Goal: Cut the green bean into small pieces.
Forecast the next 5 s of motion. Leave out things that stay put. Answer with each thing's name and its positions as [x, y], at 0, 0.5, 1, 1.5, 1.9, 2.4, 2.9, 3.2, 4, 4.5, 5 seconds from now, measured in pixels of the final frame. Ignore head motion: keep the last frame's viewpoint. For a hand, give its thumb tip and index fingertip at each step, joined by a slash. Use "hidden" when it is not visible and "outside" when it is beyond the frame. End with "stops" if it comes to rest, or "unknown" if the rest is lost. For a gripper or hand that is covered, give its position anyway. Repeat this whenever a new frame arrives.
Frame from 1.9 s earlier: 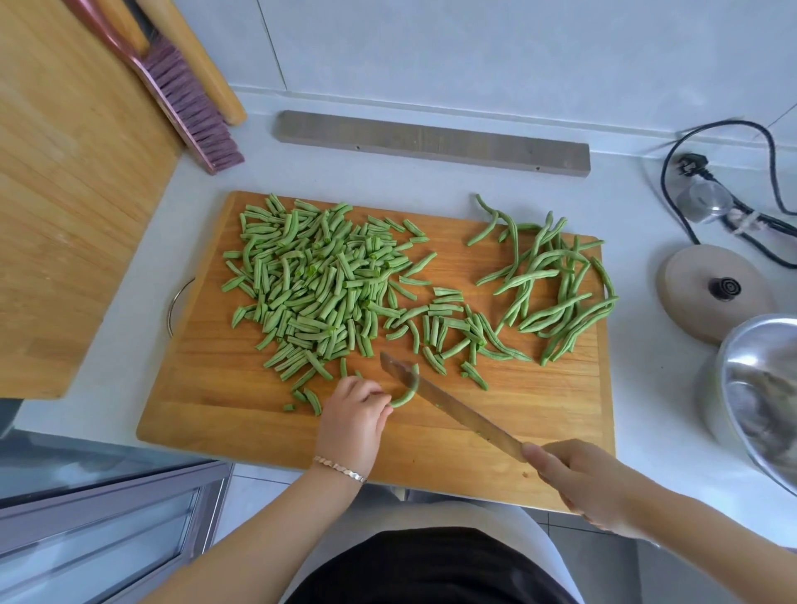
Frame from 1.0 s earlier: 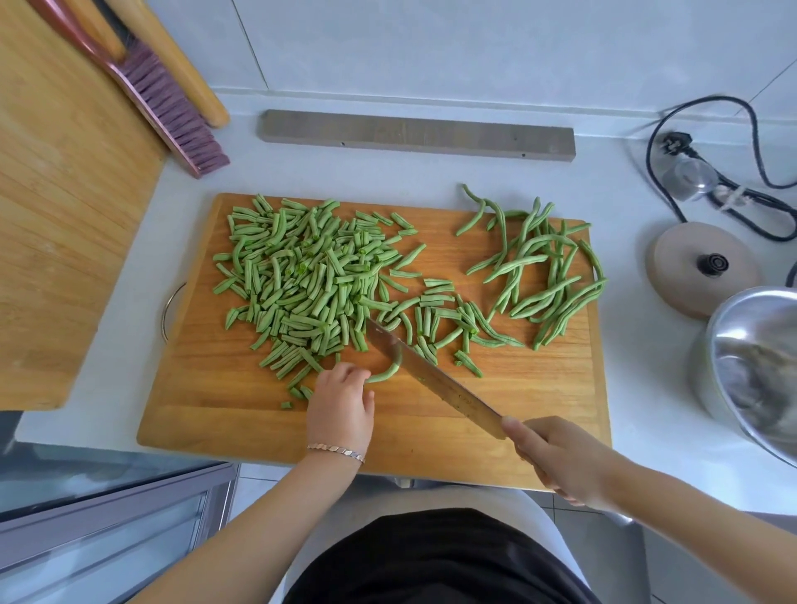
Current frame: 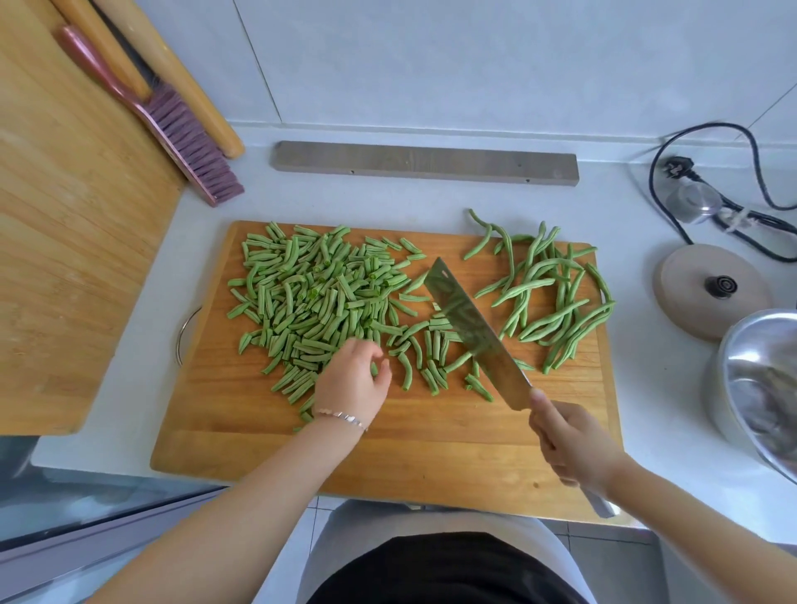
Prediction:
steel cleaver: [492, 357] [499, 360] [477, 428] [477, 438] [466, 440] [511, 336] [553, 318] [543, 308] [542, 273] [553, 268] [593, 225]
short green bean piece: hidden hidden [381, 412] [392, 401] [392, 398] hidden hidden hidden hidden hidden hidden
handful of cut green bean pieces: [433, 346] [433, 346] [433, 346] [433, 346] [433, 346] [449, 340] [439, 325] [394, 307] hidden hidden hidden
left hand: [386, 355]/[378, 349] [412, 324]/[401, 320] [375, 414]/[373, 402] [392, 407]/[392, 409] [384, 406]/[385, 412] [450, 403]/[451, 373] [441, 369]/[477, 361] [368, 349]/[381, 328] [466, 297]/[469, 268] [436, 268]/[424, 266] [516, 242]/[481, 212]
right hand: [521, 389]/[544, 434] [529, 392]/[554, 437] [514, 454]/[548, 483] [516, 465]/[553, 495] [500, 458]/[547, 489] [539, 372]/[561, 421] [576, 355]/[586, 407] [566, 346]/[576, 399] [562, 311]/[566, 359] [576, 308]/[581, 359] [611, 269]/[619, 319]

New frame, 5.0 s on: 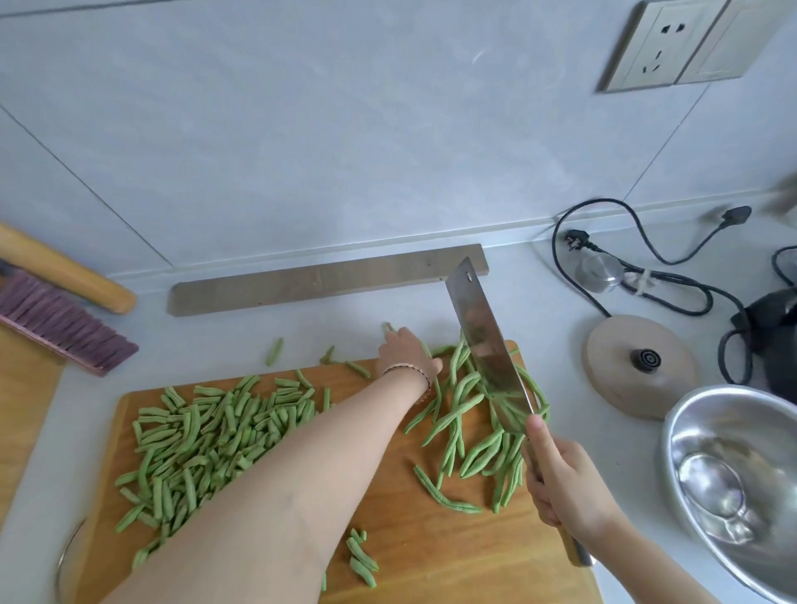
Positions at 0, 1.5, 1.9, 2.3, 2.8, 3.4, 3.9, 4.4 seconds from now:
steel cleaver: [498, 361] [498, 455] [509, 443] [521, 465] [508, 481] [545, 445] [570, 439] [527, 510]
bunch of green beans: [446, 386] [404, 499] [379, 465] outside [398, 591] [389, 588] [382, 586] [419, 591]
bunch of long green beans: hidden [442, 439] [442, 439] [442, 439] [442, 439] [442, 427] [414, 449] [438, 579]
left hand: [439, 357]/[398, 328] [420, 467]/[415, 473] [397, 422]/[383, 444] outside/[432, 596] [455, 588]/[412, 538] [467, 432]/[418, 427] [416, 427]/[411, 430] outside/[401, 553]
right hand: [525, 413]/[548, 466] [537, 516]/[563, 566] [551, 501]/[580, 552] [558, 523]/[584, 600] [547, 539]/outside [584, 492]/[633, 559] [616, 500]/[650, 553] [573, 565]/outside

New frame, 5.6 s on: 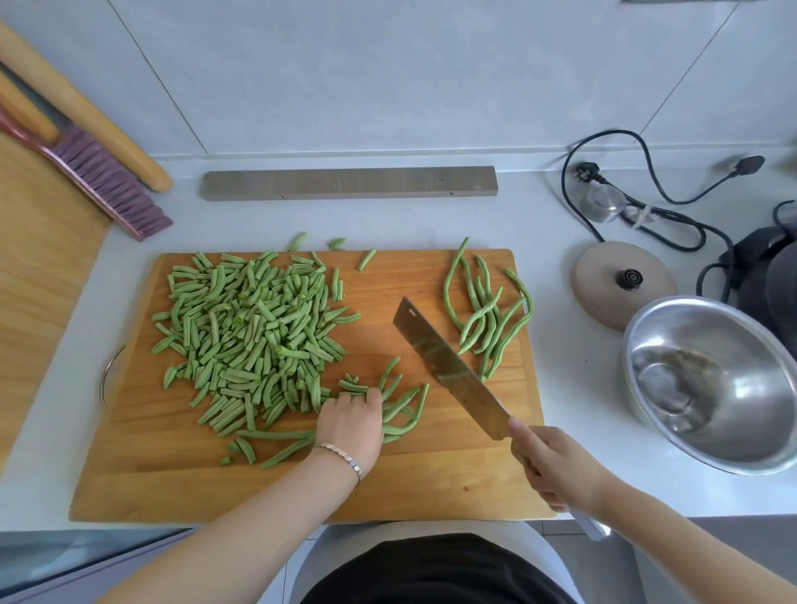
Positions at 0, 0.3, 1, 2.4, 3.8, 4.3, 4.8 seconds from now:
steel cleaver: [468, 387] [466, 390] [466, 386] [462, 365] [457, 396] [449, 380] [463, 388]
bunch of green beans: [380, 421] [386, 416] [392, 407] [375, 398] [398, 394] [372, 401] [372, 412]
bunch of long green beans: [396, 411] [403, 401] [408, 395] hidden hidden hidden hidden
left hand: [375, 414]/[373, 383] [378, 411]/[381, 377] [420, 428]/[385, 370] [408, 426]/[387, 407] [405, 390]/[387, 381] [373, 389]/[363, 378] [357, 458]/[345, 419]
right hand: [502, 421]/[533, 459] [491, 415]/[519, 459] [490, 409]/[522, 450] [489, 391]/[515, 438] [487, 410]/[527, 450] [477, 401]/[502, 445] [492, 412]/[525, 449]

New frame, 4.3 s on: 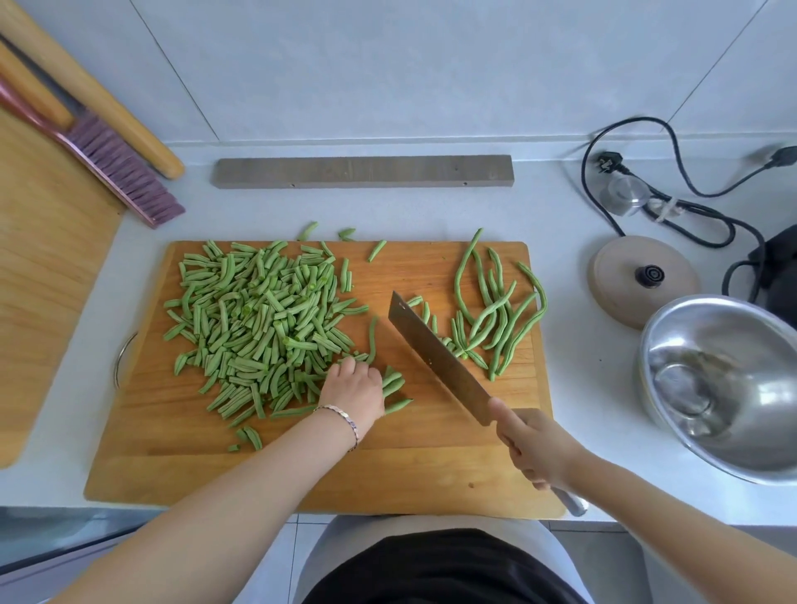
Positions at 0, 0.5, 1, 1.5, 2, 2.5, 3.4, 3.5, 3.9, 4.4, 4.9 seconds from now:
steel cleaver: [456, 376] [470, 385] [478, 390] [468, 411] [436, 397] [453, 390] [420, 356] [429, 350] [443, 395] [432, 405] [434, 409]
bunch of green beans: [377, 394] [378, 405] [408, 393] [408, 398] [406, 400] [392, 385] stops
left hand: [379, 382]/[370, 371] [362, 450]/[351, 411] [425, 429]/[379, 395] [395, 435]/[378, 413] [393, 455]/[378, 425] [399, 383]/[374, 375] [391, 397]/[370, 377] [394, 396]/[374, 377] [392, 429]/[356, 395] [387, 432]/[373, 411] [386, 440]/[370, 421]
right hand: [484, 399]/[508, 444] [499, 411]/[532, 449] [521, 424]/[557, 459] [506, 432]/[553, 467] [465, 424]/[504, 459] [482, 415]/[518, 459] [443, 381]/[468, 424] [454, 378]/[485, 422] [477, 424]/[515, 460] [457, 427]/[496, 466] [458, 430]/[494, 473]

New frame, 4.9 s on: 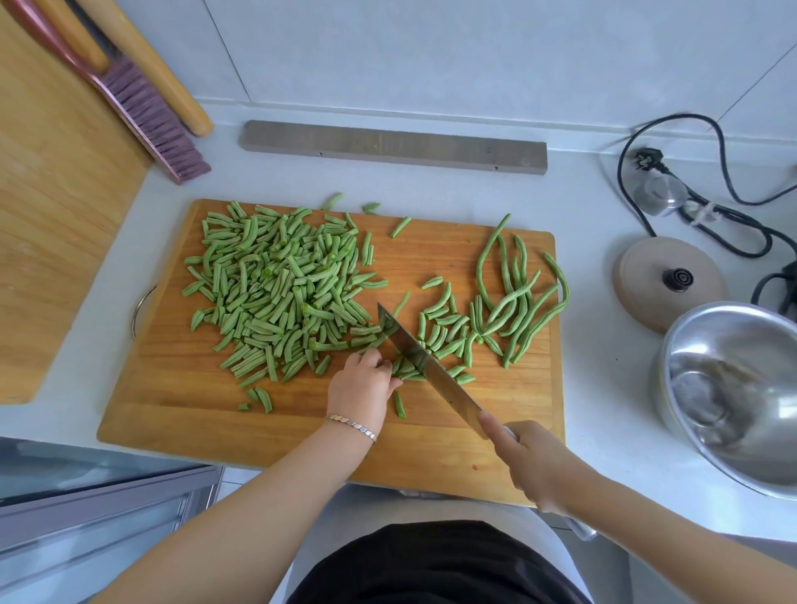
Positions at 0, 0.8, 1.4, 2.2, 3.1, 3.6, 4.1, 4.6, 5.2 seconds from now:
steel cleaver: [447, 387] [453, 358] [448, 387] [438, 383] [438, 403] [412, 386] [503, 321] [525, 286] [497, 318]
bunch of green beans: [402, 367] [402, 365] [391, 369] [390, 365] [378, 376] [363, 368] hidden hidden hidden
thin green bean: [400, 309] [400, 309] [400, 309] [400, 309] [400, 309] [400, 309] [400, 309] [405, 245] [418, 284]
left hand: [393, 415]/[380, 395] [398, 378]/[388, 363] [397, 376]/[375, 346] [391, 372]/[379, 373] [371, 378]/[365, 370] [357, 367]/[353, 368] [412, 391]/[431, 357] [394, 301]/[394, 286] [394, 325]/[396, 319]
right hand: [471, 409]/[502, 456] [476, 384]/[501, 434] [478, 413]/[515, 460] [462, 406]/[495, 449] [468, 422]/[506, 465] [438, 415]/[470, 450] [530, 354]/[552, 404] [552, 325]/[570, 375] [531, 358]/[554, 404]

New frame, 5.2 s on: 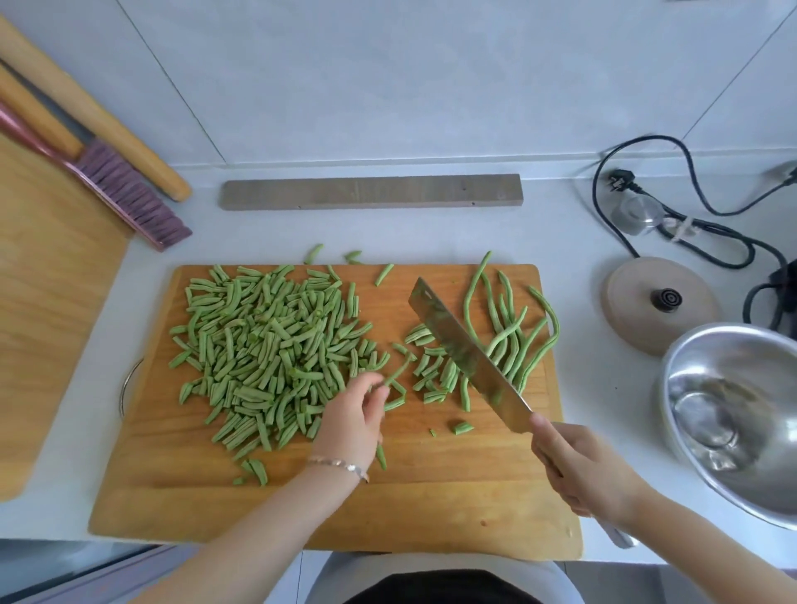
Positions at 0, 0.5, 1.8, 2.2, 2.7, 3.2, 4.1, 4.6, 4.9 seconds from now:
steel cleaver: [486, 375] [456, 473] [439, 478] [435, 484] [415, 475] [417, 477] [602, 290] [590, 292] [585, 305]
thin green bean: [392, 376] [376, 455] [360, 468] [354, 453] [341, 452] [322, 441] hidden hidden hidden
bunch of whole green beans: [509, 330] [509, 330] [509, 330] [509, 330] [509, 330] [509, 330] [498, 326] [467, 316] [417, 346]
left hand: [384, 386]/[386, 377] [366, 471]/[357, 453] [367, 473]/[360, 458] [369, 456]/[352, 441] [340, 453]/[341, 451] [318, 444]/[319, 442] [538, 354]/[494, 313] [485, 332]/[471, 322] [427, 340]/[430, 327]
right hand: [524, 419]/[555, 461] [496, 508]/[540, 535] [471, 510]/[515, 545] [474, 521]/[521, 554] [445, 491]/[489, 533] [448, 495]/[488, 538] [624, 325]/[647, 382] [610, 328]/[629, 382] [613, 346]/[639, 403]

